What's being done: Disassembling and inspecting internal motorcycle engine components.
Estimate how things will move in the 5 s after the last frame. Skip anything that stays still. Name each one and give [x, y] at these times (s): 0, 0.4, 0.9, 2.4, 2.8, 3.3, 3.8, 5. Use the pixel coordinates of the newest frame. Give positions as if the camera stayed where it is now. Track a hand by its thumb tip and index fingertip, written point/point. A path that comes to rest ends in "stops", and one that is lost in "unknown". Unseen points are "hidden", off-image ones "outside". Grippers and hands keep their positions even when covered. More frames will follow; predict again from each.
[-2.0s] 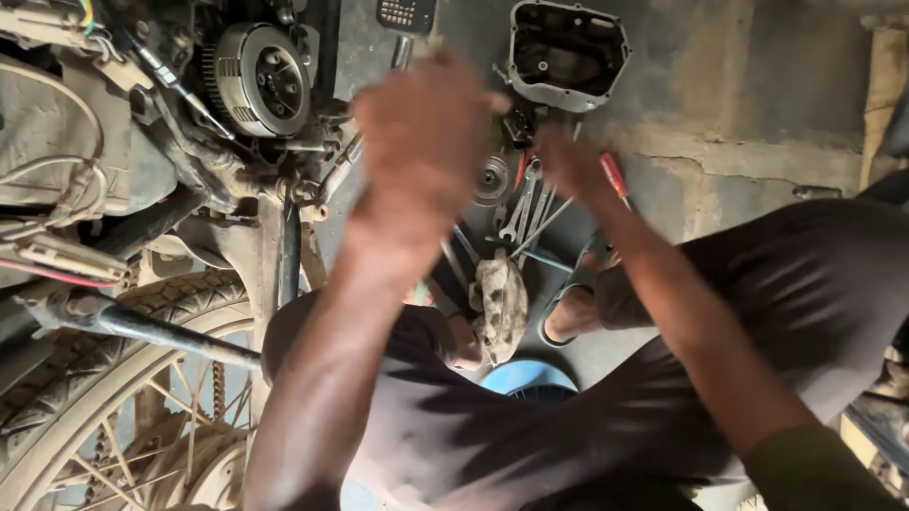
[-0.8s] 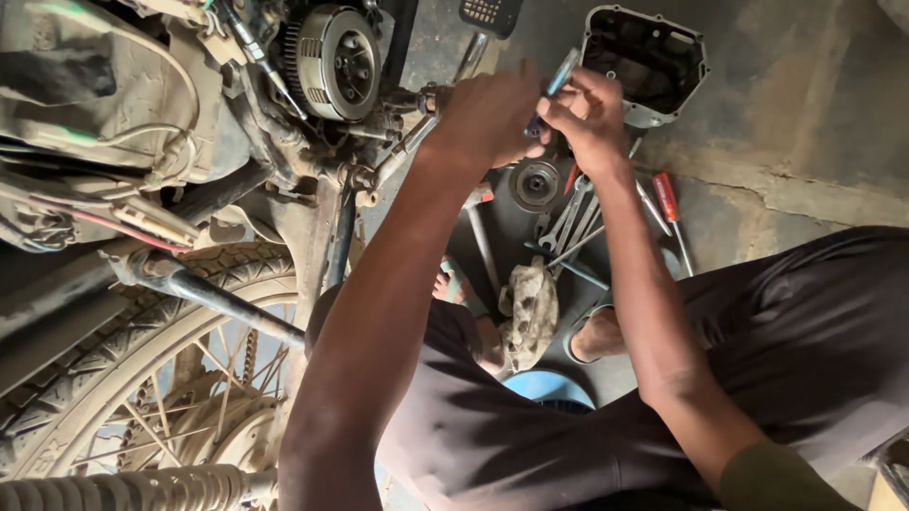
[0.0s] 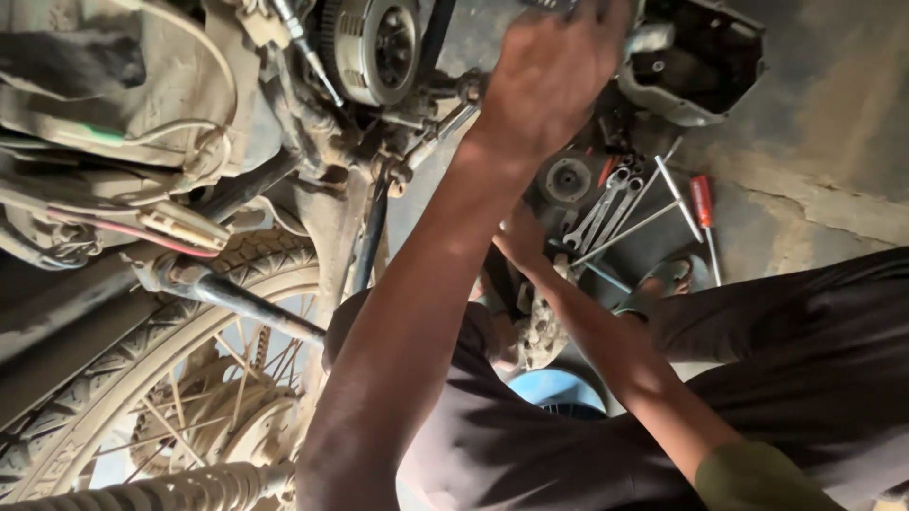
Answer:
red and silver hammer with steel handle: [514, 256] [513, 259] [627, 181] [707, 28] [683, 25] [532, 132] [520, 174] [542, 133]
flat blue steel chisel: [632, 40] [577, 39] [568, 76] [376, 101] [360, 111] [340, 117] [355, 108] [350, 111]
left hand: [568, 46]/outside [571, 60]/outside [563, 57]/[570, 3] [477, 55]/[458, 7] [476, 65]/[457, 9] [468, 43]/[453, 14] [471, 33]/outside [466, 7]/outside
right hand: [479, 218]/[494, 197] [491, 205]/[499, 198] [559, 136]/[571, 121] outside outside [615, 14]/outside [591, 53]/[594, 23] [606, 20]/[614, 16]

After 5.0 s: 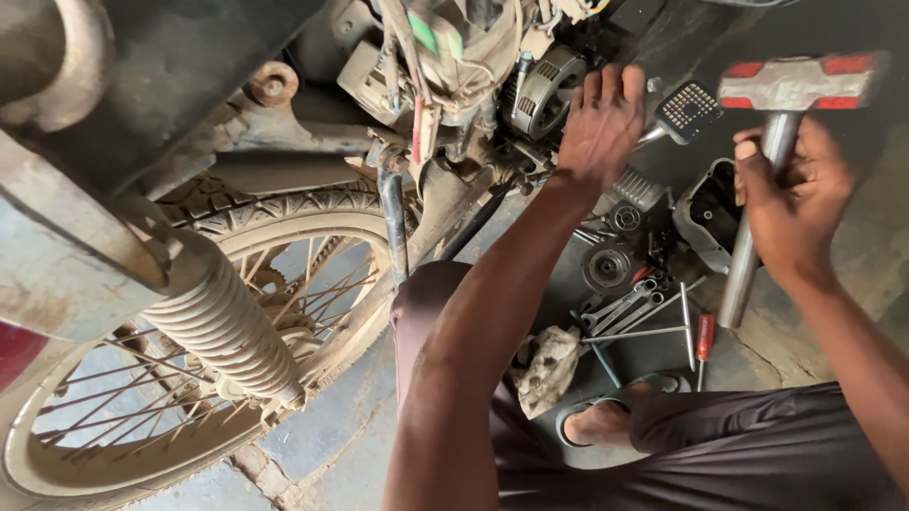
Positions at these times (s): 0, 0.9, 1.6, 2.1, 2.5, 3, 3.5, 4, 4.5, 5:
red and silver hammer with steel handle: [780, 135] [699, 148] [810, 130] [766, 130] [830, 115] [778, 130] [787, 138] [756, 146] [748, 123] [826, 129]
left hand: [633, 96]/[626, 84] [610, 122]/[612, 98] [631, 102]/[637, 69] [626, 103]/[630, 70] [627, 104]/[627, 75] [629, 115]/[636, 96] [633, 108]/[649, 81] [641, 96]/[658, 58] [638, 101]/[652, 73] [632, 108]/[652, 75]
right hand: [742, 146]/[747, 146] [678, 152]/[693, 153] [778, 130]/[779, 143] [735, 140]/[734, 152] [799, 115]/[797, 99] [747, 142]/[751, 134] [757, 144]/[759, 152] [724, 155]/[731, 157] [720, 128]/[730, 130] [793, 132]/[795, 141]

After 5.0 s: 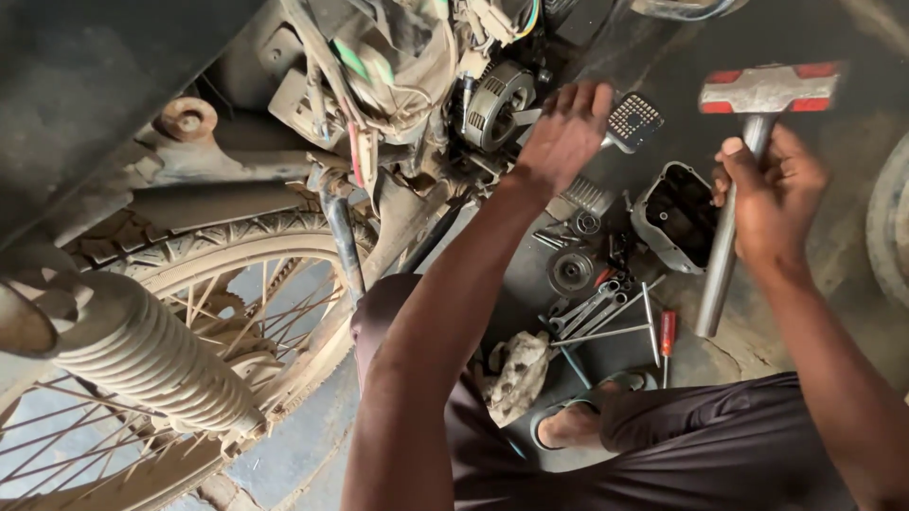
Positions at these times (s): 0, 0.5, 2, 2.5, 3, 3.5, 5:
red and silver hammer with steel handle: [756, 138] [721, 150] [717, 144] [689, 143] [839, 136] [734, 137] [684, 143]
flat blue steel chisel: [560, 112] [555, 109] [550, 103] [559, 102] [563, 97] [556, 108] [552, 84]
left hand: [581, 121]/[597, 89] [586, 116]/[594, 87] [568, 105]/[583, 83] [563, 116]/[579, 89] [554, 110]/[572, 86] [583, 127]/[599, 100] [555, 92]/[559, 64]
right hand: [726, 141]/[730, 150] [698, 155]/[702, 157] [693, 151]/[698, 158] [665, 151]/[673, 154] [719, 135]/[722, 143] [703, 145]/[709, 150] [660, 144]/[674, 161]

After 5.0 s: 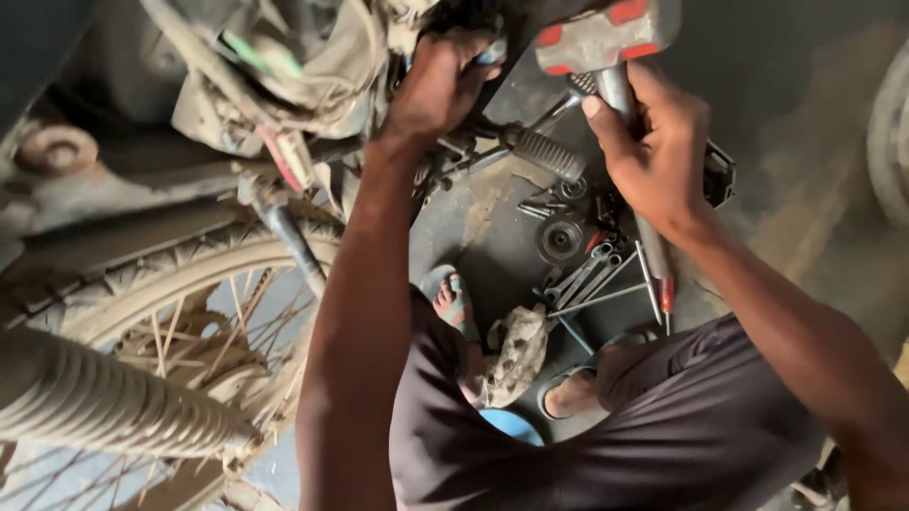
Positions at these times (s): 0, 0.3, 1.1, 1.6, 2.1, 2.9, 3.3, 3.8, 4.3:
red and silver hammer with steel handle: [618, 94] [641, 93] [626, 106] [599, 106] [727, 70] [627, 106] [612, 109] [591, 100] [665, 65]
flat blue steel chisel: [483, 55] [480, 55] [482, 62] [479, 76] [475, 79] [462, 57] [471, 63] [474, 61] [481, 70]
left hand: [489, 63]/[484, 33] [460, 62]/[492, 44] [471, 73]/[497, 65] [465, 80]/[490, 59] [466, 84]/[476, 63] [454, 72]/[474, 51] [452, 73]/[472, 48] [451, 84]/[474, 67] [459, 85]/[492, 54]
right hand: [593, 100]/[613, 115] [615, 95]/[621, 98] [601, 110]/[620, 119] [572, 110]/[595, 112] [668, 84]/[678, 53] [605, 112]/[620, 117] [590, 113]/[612, 127] [566, 107]/[590, 107] [611, 82]/[622, 74]

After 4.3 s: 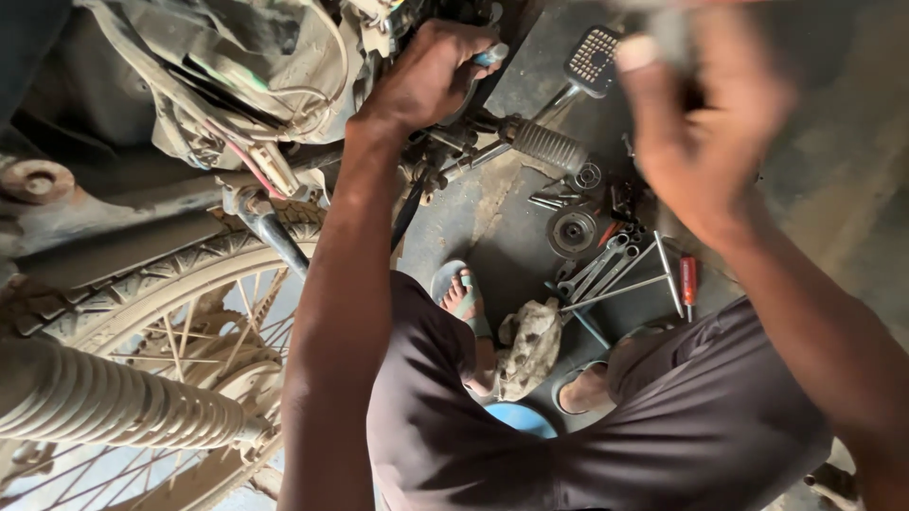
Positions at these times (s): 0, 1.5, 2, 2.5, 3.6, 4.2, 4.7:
red and silver hammer with steel handle: [668, 43] [589, 111] [586, 110] [583, 115] [590, 126] [598, 128] [605, 130]
left hand: [463, 76]/[495, 41] [458, 74]/[481, 42] [456, 89]/[488, 42] [461, 67]/[489, 42] [458, 66]/[490, 39] [452, 60]/[462, 42] [462, 56]/[474, 27]
right hand: [609, 65]/[621, 55] [563, 119]/[592, 125] [562, 122]/[587, 123] [563, 125]/[589, 124] [571, 135]/[579, 115] [578, 139]/[585, 117] [587, 141]/[590, 113]

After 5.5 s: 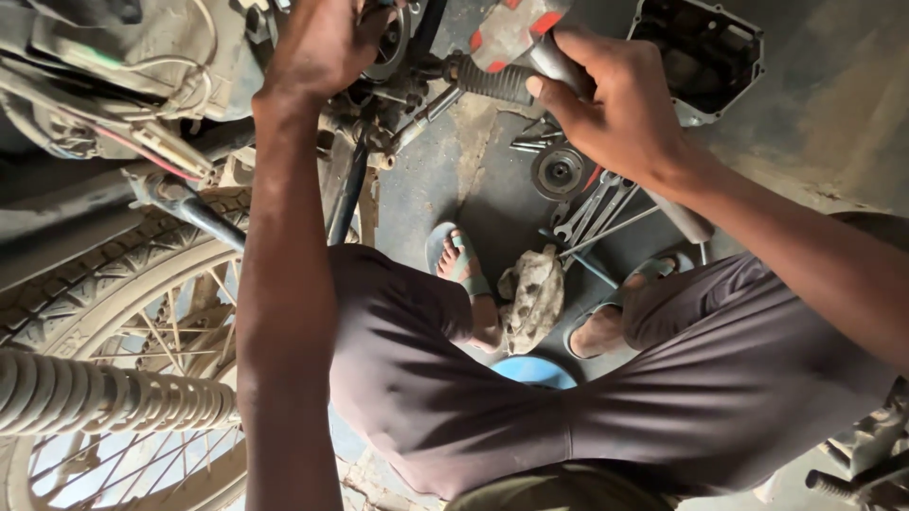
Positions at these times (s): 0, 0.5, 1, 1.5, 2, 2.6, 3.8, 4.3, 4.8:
red and silver hammer with steel handle: [554, 62] [542, 70] [534, 80] [485, 77] [529, 91] [593, 197] hidden hidden [497, 262]
flat blue steel chisel: [381, 4] outside [383, 8] [399, 54] [412, 45] [524, 41] [594, 119] [586, 124] [571, 117]
left hand: [376, 18]/outside outside/[387, 15] [375, 27]/[380, 9] [396, 57]/[422, 18] [393, 83]/[421, 22] [516, 112]/[531, 54] [597, 60]/[605, 77] [589, 59]/[600, 75] [571, 62]/[584, 80]
right hand: [533, 81]/[538, 51] [525, 89]/[534, 69] [518, 97]/[525, 81] [477, 100]/[472, 67] [488, 84]/[462, 43] [566, 200]/[568, 196] [471, 224]/[472, 208] [479, 243]/[483, 220] [513, 288]/[511, 276]

